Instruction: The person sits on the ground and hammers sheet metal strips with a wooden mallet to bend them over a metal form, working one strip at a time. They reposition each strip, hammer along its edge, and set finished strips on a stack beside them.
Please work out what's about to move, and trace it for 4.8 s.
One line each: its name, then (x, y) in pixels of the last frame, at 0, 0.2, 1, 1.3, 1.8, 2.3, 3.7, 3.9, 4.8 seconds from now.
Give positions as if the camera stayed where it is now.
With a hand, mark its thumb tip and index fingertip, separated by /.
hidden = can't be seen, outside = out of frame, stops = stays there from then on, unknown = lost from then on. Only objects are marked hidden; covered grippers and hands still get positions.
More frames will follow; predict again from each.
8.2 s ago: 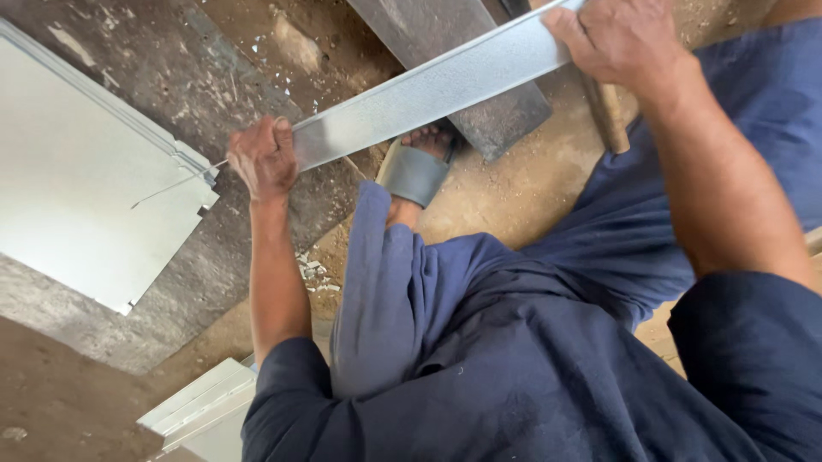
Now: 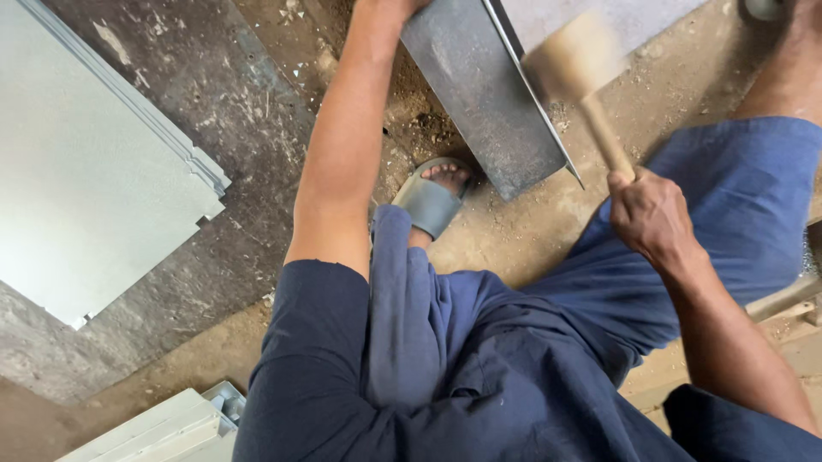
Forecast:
wooden mallet: (584, 92) (581, 116) outside outside outside outside outside (546, 2) (538, 30)
long galvanized sheet metal strip: hidden hidden outside outside outside (499, 14) (496, 15) (500, 27) (511, 57)
right hand: (617, 174)/(628, 193) (618, 196)/(633, 211) outside outside outside outside/(558, 19) (583, 36)/(578, 73) (578, 60)/(578, 98) (569, 98)/(587, 132)

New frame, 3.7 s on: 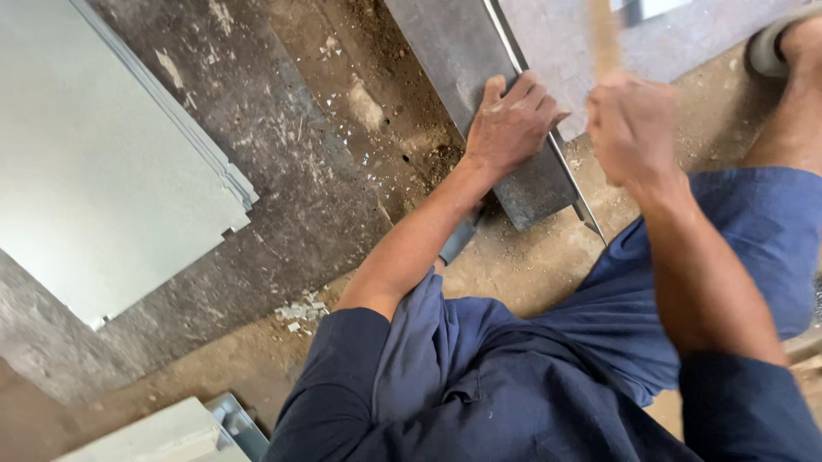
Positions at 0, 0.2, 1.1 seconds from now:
wooden mallet: (604, 32) (565, 57) (557, 80)
long galvanized sheet metal strip: (518, 64) (522, 76) (530, 102)
left hand: (565, 114)/(543, 108) (565, 116)/(544, 110) (556, 165)/(564, 164)
right hand: (599, 88)/(593, 120) (593, 109)/(593, 143) (584, 142)/(600, 173)

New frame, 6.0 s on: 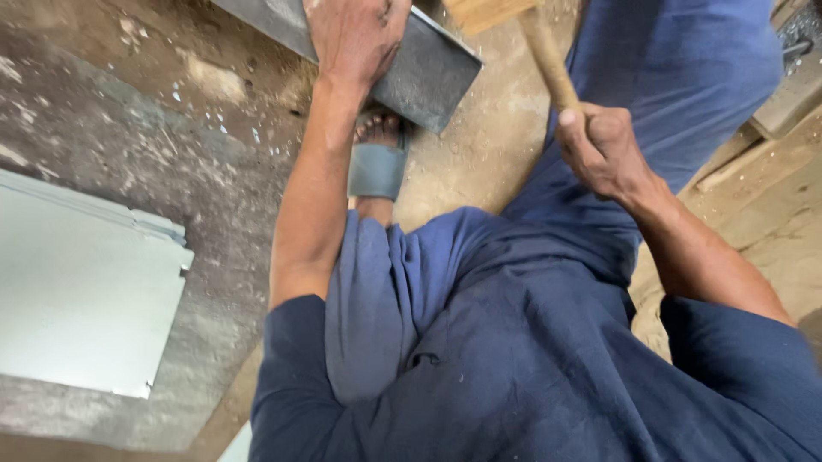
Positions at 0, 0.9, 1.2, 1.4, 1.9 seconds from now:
wooden mallet: (530, 28) (536, 84) (528, 98) (581, 99) (523, 74)
long galvanized sheet metal strip: (417, 18) hidden hidden hidden (433, 25)
right hand: (564, 107)/(569, 142) (560, 149)/(554, 170) (550, 162)/(547, 177) (565, 164)/(553, 180) (535, 174)/(532, 185)

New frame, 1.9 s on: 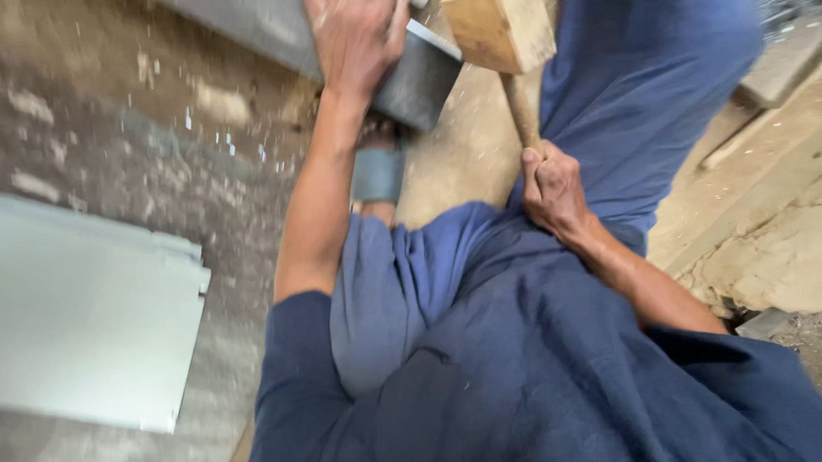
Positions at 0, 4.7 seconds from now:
wooden mallet: (509, 67) outside
right hand: (532, 162)/(531, 175) (501, 61)/(531, 81)

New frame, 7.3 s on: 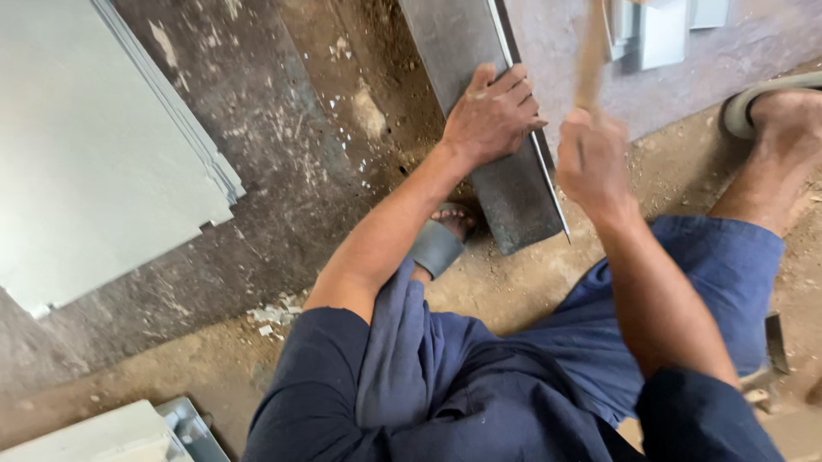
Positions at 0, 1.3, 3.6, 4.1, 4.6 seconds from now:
wooden mallet: (592, 51) (735, 136) (574, 222) (566, 258) (546, 258)
long galvanized sheet metal strip: (511, 64) (551, 20) hidden hidden hidden
left hand: (544, 125)/(525, 112) (602, 167)/(594, 123) unknown
right hand: (576, 113)/(571, 150) (600, 202)/(603, 202) (586, 287)/(583, 296) (591, 324)/(589, 333) (574, 323)/(573, 326)

